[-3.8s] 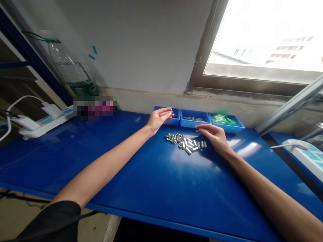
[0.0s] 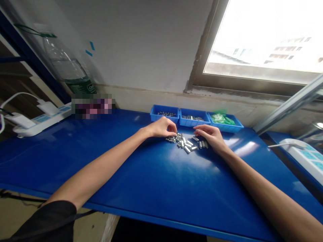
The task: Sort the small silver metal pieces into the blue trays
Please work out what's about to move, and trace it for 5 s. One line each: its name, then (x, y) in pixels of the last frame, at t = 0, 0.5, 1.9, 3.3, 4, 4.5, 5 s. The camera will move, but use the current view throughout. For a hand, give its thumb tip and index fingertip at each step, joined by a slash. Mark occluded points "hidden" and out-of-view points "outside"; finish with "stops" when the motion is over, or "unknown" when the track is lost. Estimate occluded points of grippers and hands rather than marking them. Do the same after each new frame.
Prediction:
left hand: (176, 136)/(176, 135) (175, 115)/(173, 114) (175, 131)/(173, 131) (177, 127)/(179, 127) (175, 133)/(177, 132) (175, 131)/(176, 130) (177, 121)/(175, 120)
right hand: (196, 131)/(194, 129) (193, 139)/(194, 137) (199, 129)/(198, 122) (190, 137)/(186, 137) (192, 131)/(193, 131) (199, 129)/(198, 117) (197, 130)/(194, 128)

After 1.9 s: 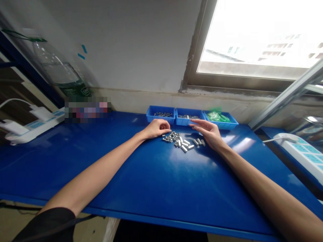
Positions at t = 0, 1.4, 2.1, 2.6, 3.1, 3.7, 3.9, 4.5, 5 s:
left hand: (171, 131)/(170, 131) (172, 127)/(175, 127) (171, 133)/(173, 131) (171, 131)/(172, 130) (172, 121)/(171, 120) (168, 132)/(166, 131) (163, 136)/(166, 134) (165, 137)/(168, 137) (168, 125)/(168, 124)
right hand: (195, 127)/(193, 121) (186, 136)/(182, 136) (188, 130)/(189, 130) (194, 128)/(193, 116) (192, 128)/(190, 127) (191, 130)/(189, 129) stops

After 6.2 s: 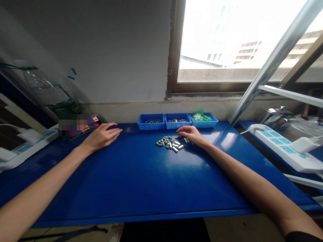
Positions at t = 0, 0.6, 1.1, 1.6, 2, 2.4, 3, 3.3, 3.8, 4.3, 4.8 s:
short silver metal piece: hidden hidden hidden hidden hidden hidden hidden hidden (171, 136) (165, 132) (159, 118)
left hand: (116, 135)/(122, 132) (104, 132)/(109, 125) (129, 131)/(136, 124) (93, 134)/(101, 128) (118, 128)/(125, 120) (163, 127)/(165, 126) (162, 138)/(165, 138) (164, 137)/(166, 138) (169, 138)/(170, 137) (164, 133)/(166, 133) (160, 118)/(161, 118)

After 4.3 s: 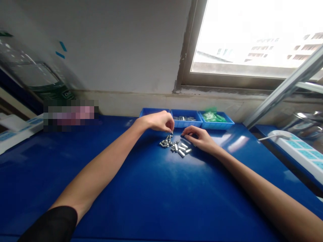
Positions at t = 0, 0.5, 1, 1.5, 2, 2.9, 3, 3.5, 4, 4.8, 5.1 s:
short silver metal piece: (172, 131) (166, 114) hidden hidden hidden hidden hidden hidden hidden hidden hidden
left hand: (170, 133)/(172, 133) (167, 115)/(168, 114) (174, 134)/(180, 136) (171, 131)/(176, 132) (169, 134)/(171, 135) (172, 133)/(177, 133) (172, 131)/(176, 133) (165, 116)/(170, 115) (164, 137)/(171, 139) (164, 136)/(171, 136) (164, 124)/(170, 126)

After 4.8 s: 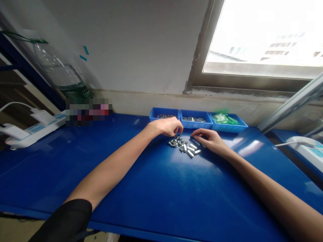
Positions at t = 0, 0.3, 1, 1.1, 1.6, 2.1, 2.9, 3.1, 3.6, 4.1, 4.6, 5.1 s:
pile of small silver metal pieces: (185, 146) (185, 146) (185, 146) (193, 148) (190, 143) (188, 140) (185, 140) stops
short silver metal piece: hidden hidden hidden hidden (177, 156) (177, 156) (174, 157) (177, 151) (180, 145) hidden hidden hidden
left hand: (174, 135)/(180, 136) (173, 124)/(179, 126) (176, 152)/(183, 138) (178, 156)/(184, 138) (185, 146)/(183, 139) (178, 151)/(184, 133) (170, 147)/(177, 134) (169, 141)/(176, 133) (171, 138)/(175, 134) (170, 136)/(174, 135) (175, 126)/(178, 126) (178, 132)/(180, 130)
right hand: (195, 137)/(192, 137) (195, 136)/(192, 137) (202, 152)/(198, 137) (202, 159)/(196, 137) (190, 152)/(190, 141) (190, 148)/(187, 134) (180, 165)/(174, 160) (184, 154)/(176, 154) (186, 149)/(179, 149) (187, 149)/(180, 147) (188, 148)/(182, 147) (186, 147)/(180, 142)

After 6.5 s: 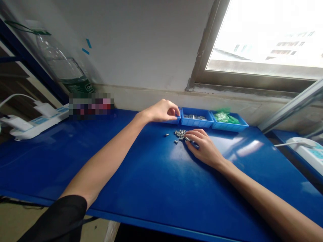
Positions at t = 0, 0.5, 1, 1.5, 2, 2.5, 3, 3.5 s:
short silver metal piece: (176, 142) (176, 142) (176, 142) (176, 142) (177, 140) (177, 137) (167, 125) (167, 127)
left hand: (175, 120)/(178, 118) (168, 136)/(172, 134) (175, 118)/(179, 118) (181, 132)/(181, 130) (177, 140)/(180, 140) (173, 137)/(179, 137) (172, 109)/(175, 109) (164, 129)/(167, 128)

